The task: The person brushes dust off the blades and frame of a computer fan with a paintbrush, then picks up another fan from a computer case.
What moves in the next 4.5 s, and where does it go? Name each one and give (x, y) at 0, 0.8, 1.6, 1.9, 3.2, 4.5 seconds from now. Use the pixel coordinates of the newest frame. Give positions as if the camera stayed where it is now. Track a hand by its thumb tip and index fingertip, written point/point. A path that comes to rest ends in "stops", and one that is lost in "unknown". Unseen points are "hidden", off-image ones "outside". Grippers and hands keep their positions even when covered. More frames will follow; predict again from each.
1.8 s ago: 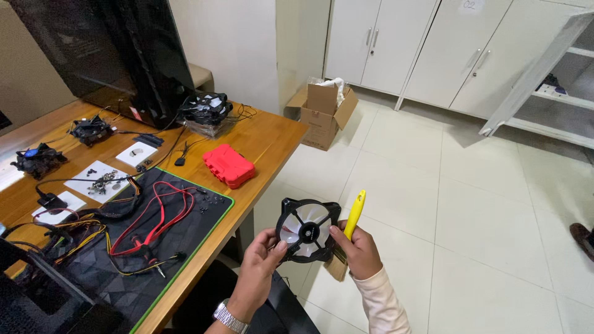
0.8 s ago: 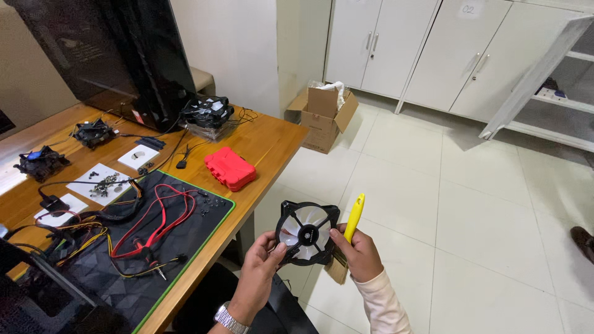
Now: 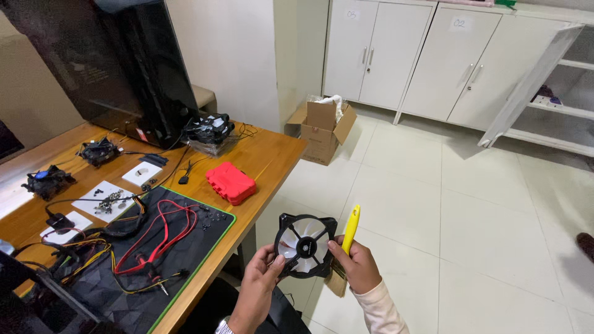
yellow-handled paintbrush: (346, 249) (346, 248) (379, 240) (363, 246) (342, 258) (338, 247)
right hand: (331, 243)/(329, 250) (329, 243)/(329, 252) (373, 228)/(356, 231) (339, 243)/(338, 228) (304, 261)/(322, 237) (307, 264)/(317, 235)

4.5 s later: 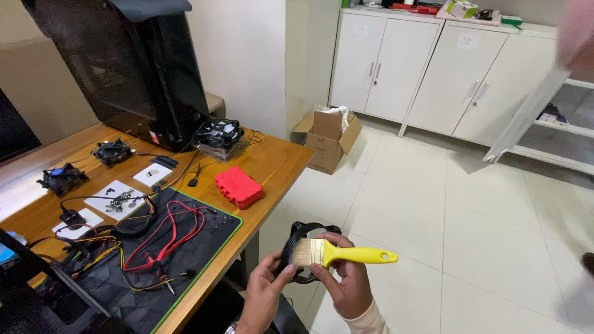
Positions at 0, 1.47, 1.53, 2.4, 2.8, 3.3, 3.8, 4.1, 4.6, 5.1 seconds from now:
yellow-handled paintbrush: (343, 254) (342, 262) (344, 265) (339, 266) (341, 266) (334, 269) (331, 270) (331, 270) (330, 272) (328, 276)
right hand: (312, 269)/(323, 241) (309, 276)/(319, 246) (309, 277)/(318, 247) (304, 278)/(313, 247) (307, 274)/(318, 247) (300, 277)/(310, 250) (298, 274)/(313, 250) (301, 275)/(313, 252) (300, 278)/(310, 254) (300, 282)/(308, 259)

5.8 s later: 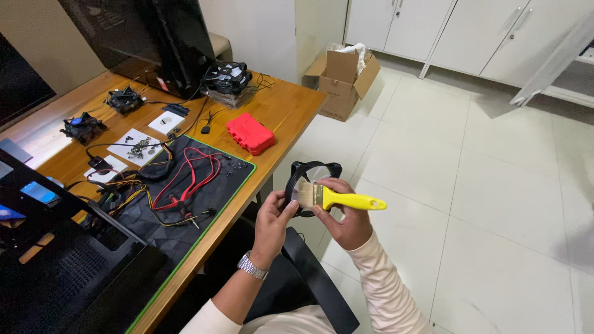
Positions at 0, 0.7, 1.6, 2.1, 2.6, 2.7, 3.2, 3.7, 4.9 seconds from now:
black computer fan with white blades: (313, 188) (315, 189) (319, 156) (304, 163) (292, 161) (294, 161) (289, 162) stops
yellow-handled paintbrush: (339, 199) (338, 201) (339, 179) (354, 185) (333, 199) (330, 199) (333, 207) (328, 204) (333, 206)
left hand: (294, 203)/(292, 193) (297, 204)/(297, 193) (300, 169)/(297, 159) (285, 177)/(285, 167) (269, 177)/(269, 169) (271, 178)/(270, 170) (274, 184)/(269, 170) (275, 187)/(271, 173) (277, 193)/(272, 184)
right hand: (310, 208)/(319, 183) (310, 208)/(317, 184) (320, 178)/(325, 163) (323, 183)/(328, 168) (307, 195)/(317, 177) (305, 196)/(312, 178) (308, 199)/(308, 188) (305, 200)/(302, 192) (310, 200)/(306, 191)

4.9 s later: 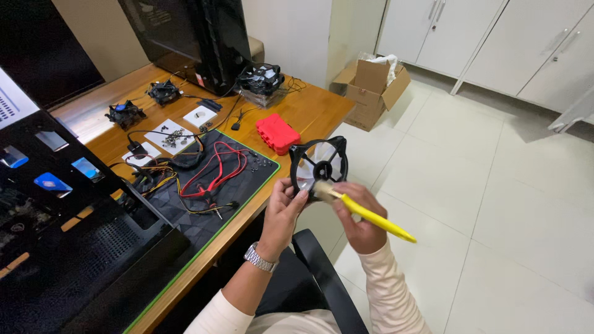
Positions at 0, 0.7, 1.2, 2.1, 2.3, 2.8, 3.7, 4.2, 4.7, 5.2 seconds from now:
black computer fan with white blades: (319, 168) (312, 177) (314, 175) (324, 175) (325, 172) (334, 183) (329, 178) (328, 187) stops
yellow-handled paintbrush: (360, 210) (351, 214) (348, 218) (369, 202) (382, 207) (369, 203) (372, 208) (352, 213) (359, 210) (371, 208)
left hand: (303, 192)/(299, 183) (293, 187)/(297, 194) (293, 185)/(295, 195) (313, 200)/(309, 195) (313, 200)/(306, 197) (321, 209)/(314, 204) (317, 205)/(314, 193) (318, 211)/(315, 198) stops
right hand: (338, 201)/(335, 192) (326, 209)/(325, 201) (327, 216)/(328, 206) (343, 199)/(342, 189) (351, 195)/(354, 184) (339, 198)/(346, 186) (341, 202)/(345, 191) (328, 210)/(333, 198) (336, 203)/(341, 193) (342, 199)/(347, 188)

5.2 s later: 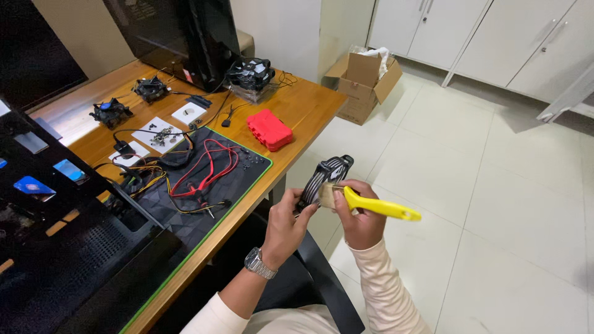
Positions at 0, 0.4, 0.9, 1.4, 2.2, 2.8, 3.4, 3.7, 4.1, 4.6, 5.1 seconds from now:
yellow-handled paintbrush: (364, 203) (361, 204) (368, 205) (360, 208) (348, 214) (353, 210) (361, 208) (359, 209) (358, 212) (359, 210) (365, 206)
right hand: (334, 195)/(339, 184) (335, 194)/(340, 185) (338, 199)/(340, 190) (332, 202)/(336, 193) (323, 208)/(329, 197) (326, 203)/(335, 192) (332, 201)/(337, 190) (328, 207)/(332, 197) (333, 203)/(339, 194) stops

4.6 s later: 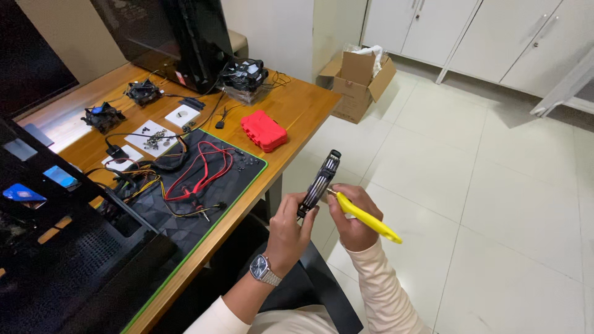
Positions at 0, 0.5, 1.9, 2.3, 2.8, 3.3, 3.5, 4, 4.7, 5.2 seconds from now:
black computer fan with white blades: (319, 183) (316, 186) (329, 192) (327, 187) (324, 186) (326, 188) (328, 186) (318, 185) stops
yellow-handled paintbrush: (355, 212) (362, 207) (368, 207) (354, 212) (357, 209) (360, 211) (358, 212) (349, 221) (343, 224) (357, 218)
left hand: (314, 211)/(309, 206) (309, 211)/(303, 205) (312, 215)/(305, 188) (314, 215)/(304, 207) stops
right hand: (331, 201)/(334, 195) (330, 202)/(335, 194) (337, 204)/(340, 195) (328, 208)/(331, 199) (332, 207)/(332, 199) (331, 209)/(331, 199) (330, 205)/(331, 197) (325, 210)/(324, 205) (320, 213)/(321, 205) (328, 210)/(330, 204)

